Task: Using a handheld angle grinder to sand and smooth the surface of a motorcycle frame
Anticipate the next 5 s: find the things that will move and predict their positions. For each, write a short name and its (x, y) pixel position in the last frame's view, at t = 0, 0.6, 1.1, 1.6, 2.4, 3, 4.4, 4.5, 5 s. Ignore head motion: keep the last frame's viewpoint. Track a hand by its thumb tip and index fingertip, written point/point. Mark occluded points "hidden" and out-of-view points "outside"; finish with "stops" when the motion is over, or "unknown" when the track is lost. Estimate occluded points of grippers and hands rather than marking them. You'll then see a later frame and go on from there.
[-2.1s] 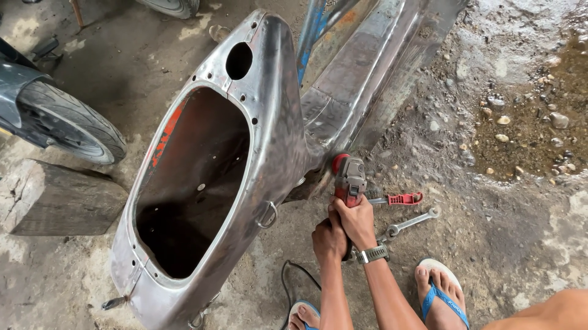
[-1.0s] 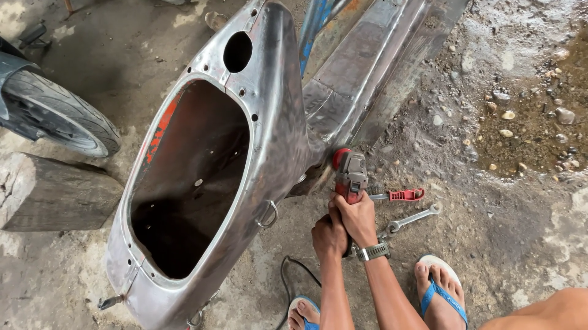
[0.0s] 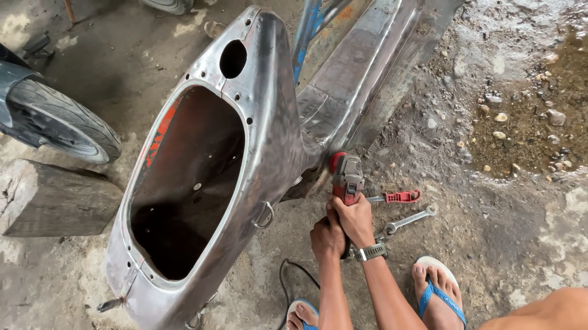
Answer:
red and grey angle grinder: (348, 186) (348, 184) (348, 184) (347, 185) (357, 188) (370, 197) (353, 183) stops
left hand: (328, 211)/(343, 232) (333, 222)/(336, 218) (332, 218)/(336, 217) (333, 218)/(338, 223) (340, 226)/(342, 225) (348, 232)/(348, 233) (340, 211)/(354, 228) (342, 215)/(352, 229) (339, 209)/(353, 228)
right hand: (325, 197)/(339, 203) (328, 195)/(341, 201) (328, 196)/(339, 200) (326, 195)/(340, 201) (337, 198)/(348, 204) (350, 203)/(362, 212) (332, 195)/(346, 200) stops

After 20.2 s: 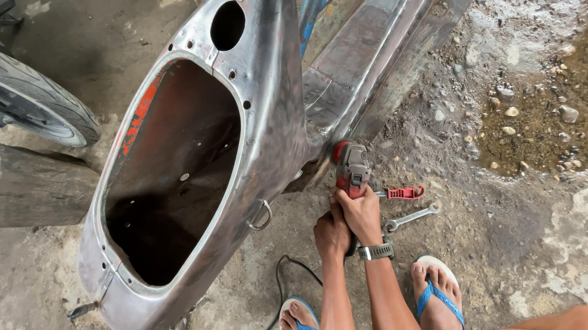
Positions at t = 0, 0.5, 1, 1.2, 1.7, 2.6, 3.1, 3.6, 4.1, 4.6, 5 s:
left hand: (334, 207)/(351, 226) (333, 205)/(350, 225) (335, 203)/(349, 225) (341, 203)/(355, 223) (341, 201)/(354, 219) (340, 209)/(349, 213) (337, 196)/(350, 213) stops

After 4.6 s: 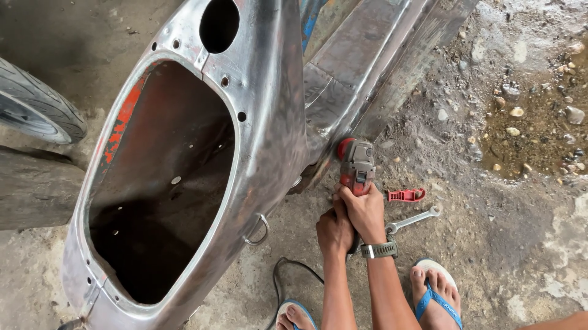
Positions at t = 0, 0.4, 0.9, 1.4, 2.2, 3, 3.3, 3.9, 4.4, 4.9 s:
left hand: (338, 204)/(353, 221) (340, 204)/(352, 220) (337, 203)/(354, 217) (337, 201)/(353, 212) (342, 202)/(353, 216) (343, 205)/(352, 211) (346, 213)/(350, 208) (346, 209)/(350, 207) (345, 206)/(354, 209) (345, 208)/(350, 205)
right hand: (332, 185)/(347, 192) (333, 184)/(348, 191) (334, 184)/(348, 191) (334, 183)/(348, 192) (335, 181)/(351, 190) (338, 179)/(354, 188) stops

